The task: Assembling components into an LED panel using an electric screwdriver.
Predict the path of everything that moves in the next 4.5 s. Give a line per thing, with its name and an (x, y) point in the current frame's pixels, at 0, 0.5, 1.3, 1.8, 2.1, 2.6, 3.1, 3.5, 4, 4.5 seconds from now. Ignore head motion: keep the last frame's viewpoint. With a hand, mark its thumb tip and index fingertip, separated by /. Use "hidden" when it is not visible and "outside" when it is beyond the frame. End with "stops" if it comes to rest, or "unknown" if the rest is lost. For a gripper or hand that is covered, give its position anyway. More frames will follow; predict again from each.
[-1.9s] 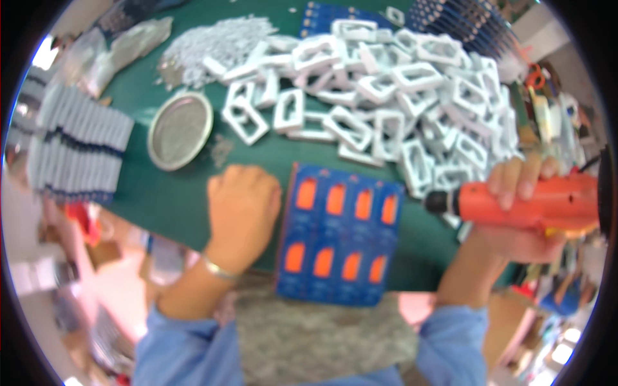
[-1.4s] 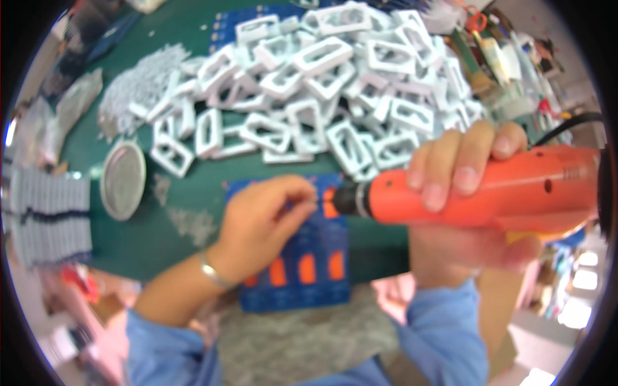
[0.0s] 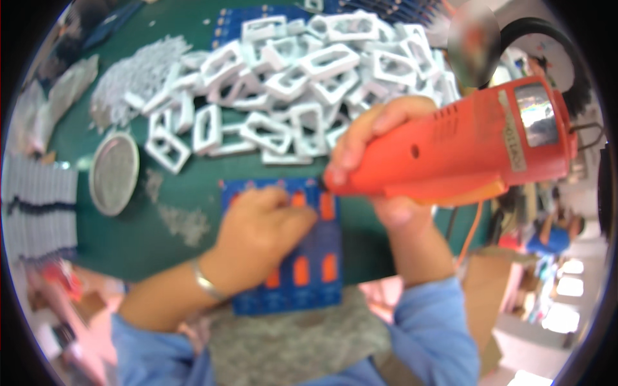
orange electric screwdriver: (454, 150) (435, 128) (393, 309) (286, 322) (225, 299) (208, 295) (206, 264) (272, 250) (421, 232) (386, 279)
left hand: (292, 231)/(310, 215) (303, 234)/(313, 218) (263, 257)/(254, 227) (239, 257)/(226, 220) (234, 248)/(218, 212) (241, 250)/(219, 213) (241, 245)/(212, 207) (236, 245)/(219, 213) (221, 204)/(219, 200) (257, 254)/(251, 246)
right hand: (376, 258)/(373, 128) (424, 205)/(372, 98) outside/(425, 275) outside/(265, 261) (241, 376)/(207, 205) (216, 360)/(194, 206) (238, 341)/(175, 220) (361, 368)/(242, 177) (476, 295)/(435, 185) (431, 368)/(421, 235)

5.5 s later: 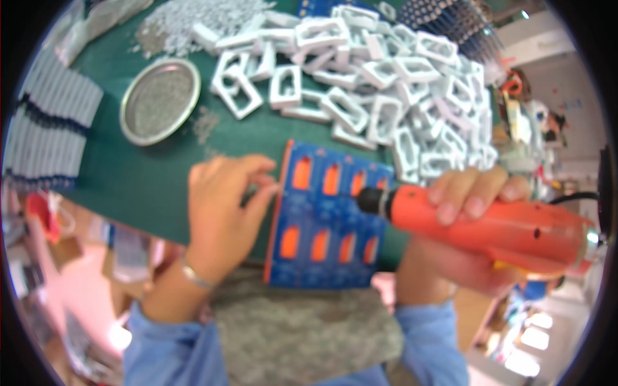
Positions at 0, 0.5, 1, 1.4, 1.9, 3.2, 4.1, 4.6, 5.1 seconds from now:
orange electric screwdriver: (488, 227) (491, 229) (495, 227) (490, 232) (474, 223) (463, 227) (481, 228) (477, 230) (485, 243)
left hand: (273, 191)/(272, 168) (273, 195)/(273, 191) (199, 231)/(204, 218) (299, 196)/(308, 187) (311, 215)/(308, 200) (297, 241)/(300, 219) (255, 180)/(258, 172) (306, 220)/(308, 206) (311, 216)/(308, 210)
right hand: (506, 309)/(509, 184) (508, 310)/(514, 193) (513, 297)/(515, 192) (505, 294)/(509, 195) (521, 277)/(507, 188) (399, 258)/(408, 184) (502, 274)/(490, 198) (524, 281)/(511, 196) (525, 301)/(522, 210)

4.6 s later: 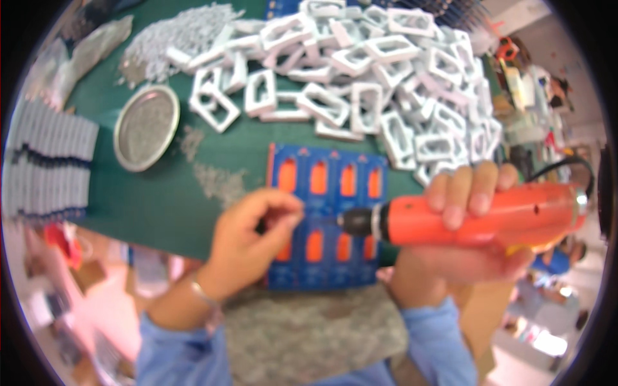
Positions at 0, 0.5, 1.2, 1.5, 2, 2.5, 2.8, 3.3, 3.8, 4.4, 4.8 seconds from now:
orange electric screwdriver: (473, 218) (479, 235) (483, 238) (482, 236) (472, 205) (446, 232) (431, 218) (447, 177) (484, 208) (479, 230) (485, 232)
left hand: (295, 221)/(295, 207) (298, 218)/(294, 212) (302, 213)/(294, 216) (306, 217)/(296, 214) (298, 215)/(307, 188) (298, 217)/(309, 188) (298, 244)/(300, 216) (300, 242)/(300, 218) (258, 185)/(261, 178) (317, 227)/(310, 210) (316, 217)/(324, 196)
right hand: (533, 275)/(510, 174) (531, 303)/(522, 192) (527, 308)/(526, 196) (526, 305)/(523, 189) (500, 292)/(482, 161) (382, 290)/(399, 162) (360, 299)/(379, 166) (462, 279)/(426, 127) (535, 248)/(515, 160) (524, 294)/(522, 181) (507, 308)/(514, 176)

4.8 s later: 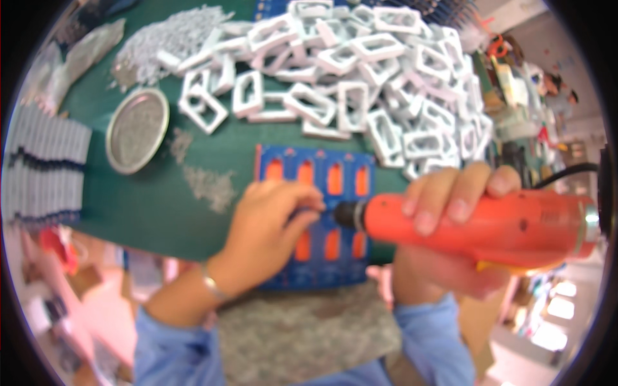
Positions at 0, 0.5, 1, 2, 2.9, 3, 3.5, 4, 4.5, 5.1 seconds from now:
orange electric screwdriver: (473, 227) (459, 233) (449, 209) (491, 215) (480, 235) (480, 233) (463, 227) (460, 186) (512, 215) (467, 182)
left hand: (304, 217)/(311, 195) (306, 219)/(318, 190) (295, 244)/(304, 223) (241, 189)/(247, 184) (323, 226)/(323, 209) (321, 221)/(329, 198) (312, 218)/(326, 187) (314, 246)/(318, 219) (243, 190)/(239, 171) (226, 180)/(224, 167)
right hand: (499, 305)/(501, 168) (437, 266)/(431, 183) (402, 228)/(387, 167) (513, 278)/(511, 180) (513, 301)/(519, 195) (502, 306)/(509, 192) (429, 268)/(438, 176) (416, 272)/(416, 158) (497, 276)/(508, 190) (434, 224)/(439, 159)

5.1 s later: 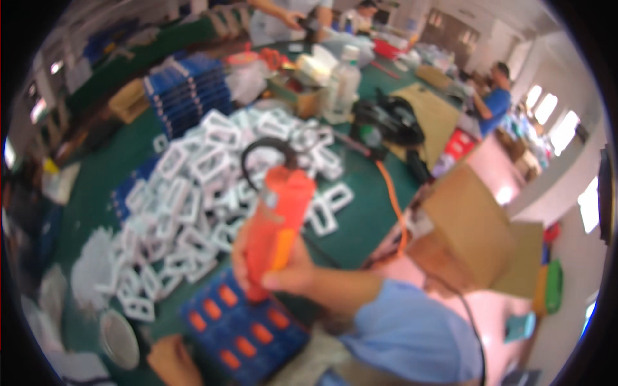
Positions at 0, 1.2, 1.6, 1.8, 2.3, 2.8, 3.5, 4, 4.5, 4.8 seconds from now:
orange electric screwdriver: (275, 230) (263, 284) (270, 282) (289, 270) (290, 269) (275, 281) (265, 275) (245, 273) (241, 262) (292, 256)
left hand: (187, 338)/(179, 331) (217, 323)/(203, 315) (229, 321)/(211, 310) (235, 316)/(217, 305) (224, 313)/(215, 302) (228, 309)/(220, 299) (245, 314)/(242, 286) (259, 329)/(242, 302) (276, 334)/(254, 311) (193, 319)/(187, 315)
right hand: (266, 289)/(240, 241) (325, 316)/(260, 233) (326, 314)/(268, 234) (359, 301)/(291, 220) (365, 301)/(292, 219) (338, 331)/(277, 239) (274, 329)/(241, 249) (250, 330)/(219, 260) (292, 312)/(223, 256) (348, 299)/(275, 229)

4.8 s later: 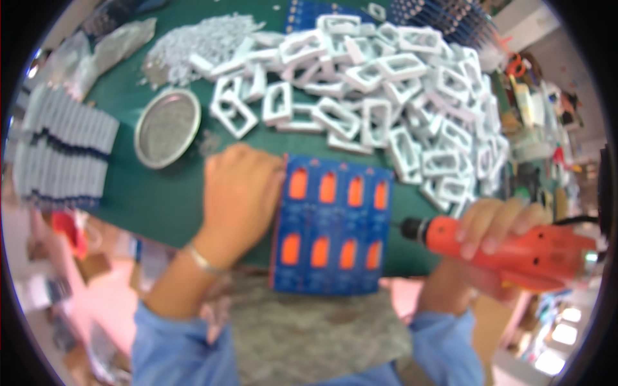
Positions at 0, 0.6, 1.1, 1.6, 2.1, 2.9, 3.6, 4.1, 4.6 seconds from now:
orange electric screwdriver: (507, 251) (496, 255) (497, 261) (503, 246) (498, 237) (514, 245) (507, 259) (500, 260) (507, 261)
left hand: (278, 177)/(277, 169) (340, 234)/(340, 223) (340, 230)/(349, 195) (348, 220)/(372, 190) (342, 243)/(359, 221) (282, 203)/(282, 190) (222, 181)/(219, 177) (241, 184)/(242, 179) (240, 183)/(238, 180)
right hand: (499, 313)/(527, 226) (524, 314)/(533, 225) (509, 325)/(524, 229) (454, 294)/(495, 204) (459, 265)/(460, 200) (515, 294)/(529, 226) (512, 310)/(527, 237) stops

